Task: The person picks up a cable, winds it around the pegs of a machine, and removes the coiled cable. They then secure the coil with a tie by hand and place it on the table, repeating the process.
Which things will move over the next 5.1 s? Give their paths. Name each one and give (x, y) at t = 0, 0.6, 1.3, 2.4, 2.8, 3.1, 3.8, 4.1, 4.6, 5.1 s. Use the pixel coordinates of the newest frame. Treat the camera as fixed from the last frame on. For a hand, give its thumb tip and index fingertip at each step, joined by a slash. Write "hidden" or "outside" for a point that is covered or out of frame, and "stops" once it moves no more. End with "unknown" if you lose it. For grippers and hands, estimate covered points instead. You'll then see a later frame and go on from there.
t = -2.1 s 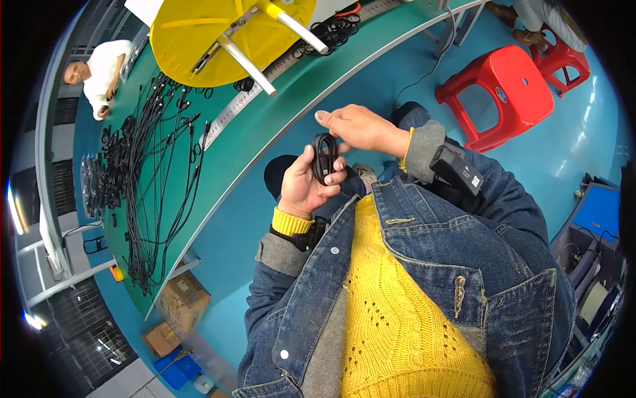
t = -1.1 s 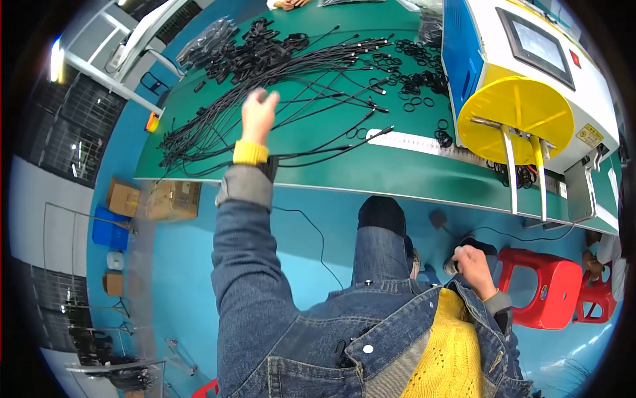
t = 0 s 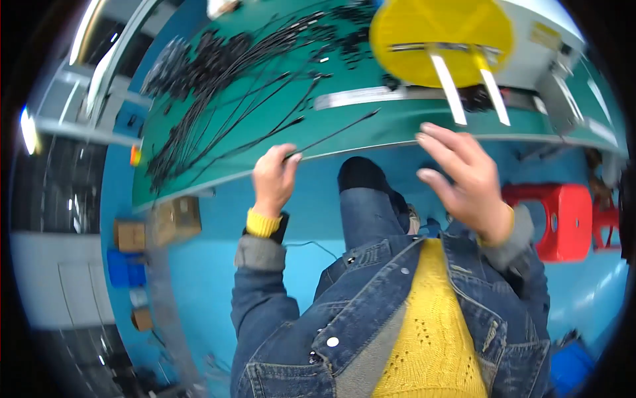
black cable: (290, 155) (402, 228) (435, 59) (445, 60) (453, 65) (464, 71) (465, 78) (465, 82) (469, 83) (475, 92)
left hand: (292, 156)/(290, 153) (368, 221)/(376, 224) (415, 62)/(414, 61) (410, 75)/(414, 59) (414, 92)/(416, 75) (437, 91)/(439, 72) (441, 87)/(433, 43) (441, 94)/(428, 49) (453, 100)/(453, 71) (462, 110)/(459, 90)
right hand: (423, 185)/(420, 143) (458, 192)/(457, 170) (465, 76)/(470, 72) (486, 177)/(488, 179) (483, 177)/(483, 179) (484, 162)/(484, 164) (459, 100)/(489, 59) (455, 106)/(481, 53) (453, 103)/(473, 71) (461, 100)/(478, 88)

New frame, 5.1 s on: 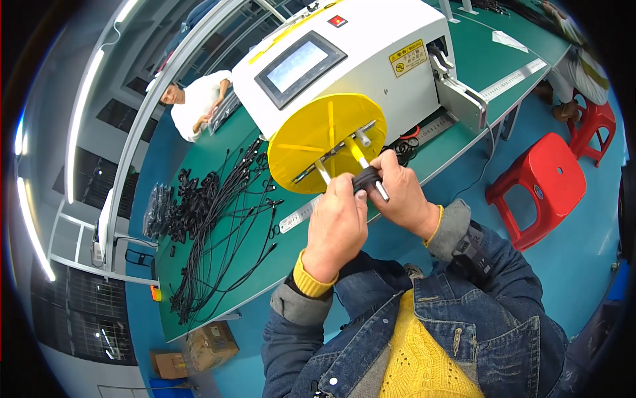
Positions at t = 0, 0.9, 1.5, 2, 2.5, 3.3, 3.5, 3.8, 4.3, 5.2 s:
black cable: (365, 180) (376, 259) (383, 274) (387, 267) (384, 261) (368, 244) (367, 236) (371, 248) (364, 247) (364, 260)
small black elastic tie: hidden hidden hidden hidden hidden (410, 184) (389, 232) (387, 245) (388, 239) (362, 255)
left hand: (365, 198)/(355, 184) (362, 231)/(384, 235) (397, 265)/(396, 276) (398, 278)/(398, 282) (395, 273)/(392, 274) (386, 247)/(385, 248) (382, 237)/(386, 235) (384, 248)/(385, 247) (383, 252)/(380, 252) (349, 244)/(379, 252)
right hand: (368, 184)/(376, 165) (383, 245)/(385, 237) (389, 260)/(391, 252) (388, 264)/(387, 262) (393, 254)/(387, 247) (416, 178)/(414, 184) (395, 227)/(393, 231) (390, 245)/(389, 250) (391, 249)/(382, 244) (368, 243)/(357, 235)

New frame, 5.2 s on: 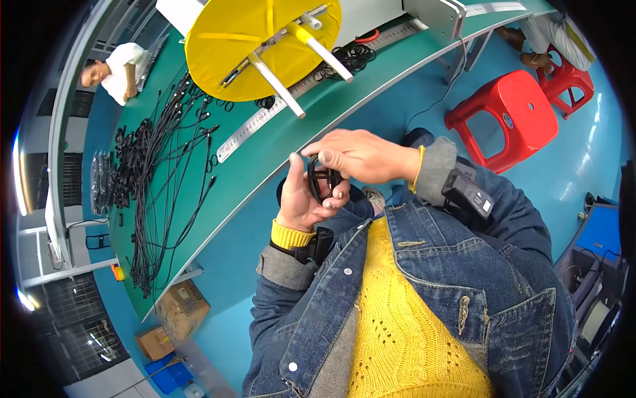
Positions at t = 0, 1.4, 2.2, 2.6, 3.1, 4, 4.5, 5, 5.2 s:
black cable: (193, 223) (193, 223) (193, 223) (190, 226) (189, 226) (273, 85) (273, 53) (262, 60) (257, 60)
left hand: (302, 159)/(340, 168) (366, 191)/(362, 185) (189, 186)/(180, 182) (209, 212)/(203, 202) (201, 215)/(197, 211) (303, 78)/(303, 75) (269, 71)/(267, 71) (257, 77)/(258, 79) (249, 80)/(247, 78)
right hand: (326, 156)/(311, 149) (331, 182)/(348, 177) (385, 187)/(395, 186) (375, 193)/(384, 189) (381, 185)/(380, 166) (368, 75)/(356, 49) (327, 50)/(329, 42) (391, 99)/(397, 101) (401, 116)/(406, 118)

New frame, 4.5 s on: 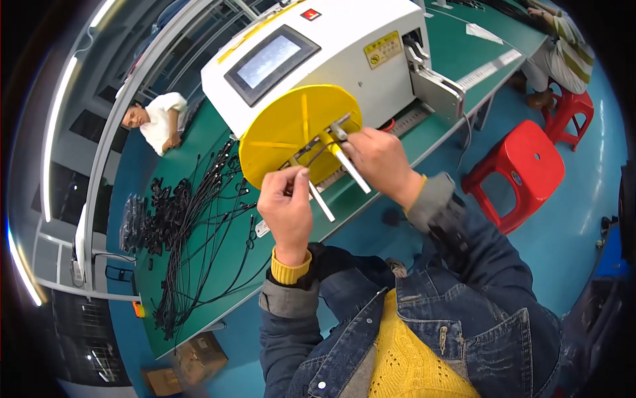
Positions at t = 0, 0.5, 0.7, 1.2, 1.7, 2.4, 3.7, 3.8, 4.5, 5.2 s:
black cable: (306, 165) (297, 167) (293, 167) (316, 169) (331, 178) (332, 183) (337, 181) (338, 178) (341, 174) (326, 178)
left hand: (302, 173)/(300, 172) (292, 176)/(293, 177) (286, 179)/(284, 176) (300, 197)/(294, 186) (316, 190)/(308, 171) (347, 201)/(348, 186) (340, 182)/(330, 170) (340, 181)/(330, 170) (330, 177)/(327, 173) (314, 199)/(311, 197)
right hand: (348, 150)/(349, 142) (403, 185)/(409, 185) (413, 199)/(418, 199) unknown

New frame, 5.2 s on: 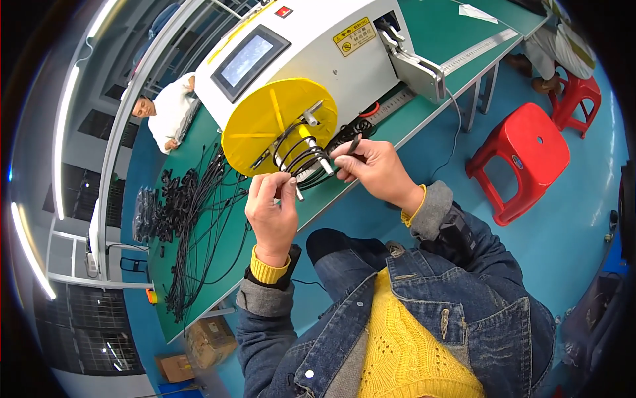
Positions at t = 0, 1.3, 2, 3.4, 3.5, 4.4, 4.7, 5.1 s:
black cable: (303, 161) (302, 162) (314, 149) (368, 251) (361, 252) (370, 248) (368, 256) (367, 249)
left hand: (292, 180)/(288, 178) (283, 185)/(277, 176) (320, 162)/(280, 140) (365, 240)/(353, 225) (351, 236)/(352, 221) (385, 260)/(375, 238) (371, 268)/(383, 261) (382, 256)/(374, 246)
right hand: (341, 156)/(334, 156) (325, 144)/(319, 134) (335, 152)/(328, 116) (376, 236)/(374, 228) (371, 239)/(369, 230) (369, 241)/(370, 235) (371, 247)/(371, 241) (366, 241)/(368, 238)

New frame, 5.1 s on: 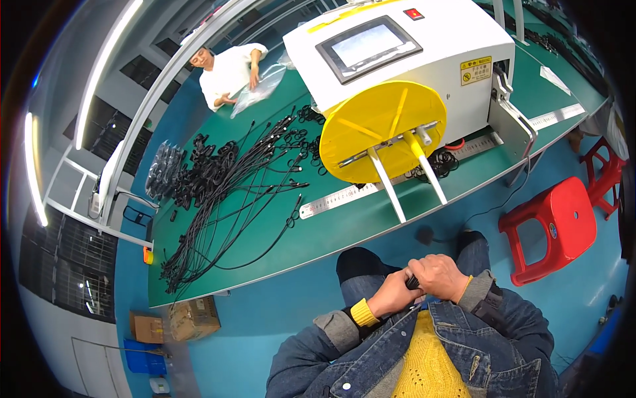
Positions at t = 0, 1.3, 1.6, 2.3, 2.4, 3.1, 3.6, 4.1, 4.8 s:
black cable: (412, 283) (397, 277) (392, 266) (398, 250) (404, 248) (403, 247) (408, 270) (413, 272) (407, 272)
small black elastic tie: hidden hidden hidden hidden (452, 167) (422, 246) (423, 248) (412, 267) (408, 271)
left hand: (424, 292)/(417, 280) (407, 280)/(409, 283) (395, 256)/(407, 262) (414, 252)/(412, 253) (420, 251)/(416, 252) (419, 248)/(418, 250) (416, 283)/(416, 284) (418, 288)/(420, 286) (398, 239)/(424, 268)
right hand: (416, 275)/(420, 272) (406, 271)/(408, 264) (399, 281)/(397, 240) (457, 178)/(457, 170) (454, 171)/(454, 165) (429, 248)/(425, 251) (431, 259)/(415, 245) (421, 281)/(404, 264) (411, 264)/(416, 259)

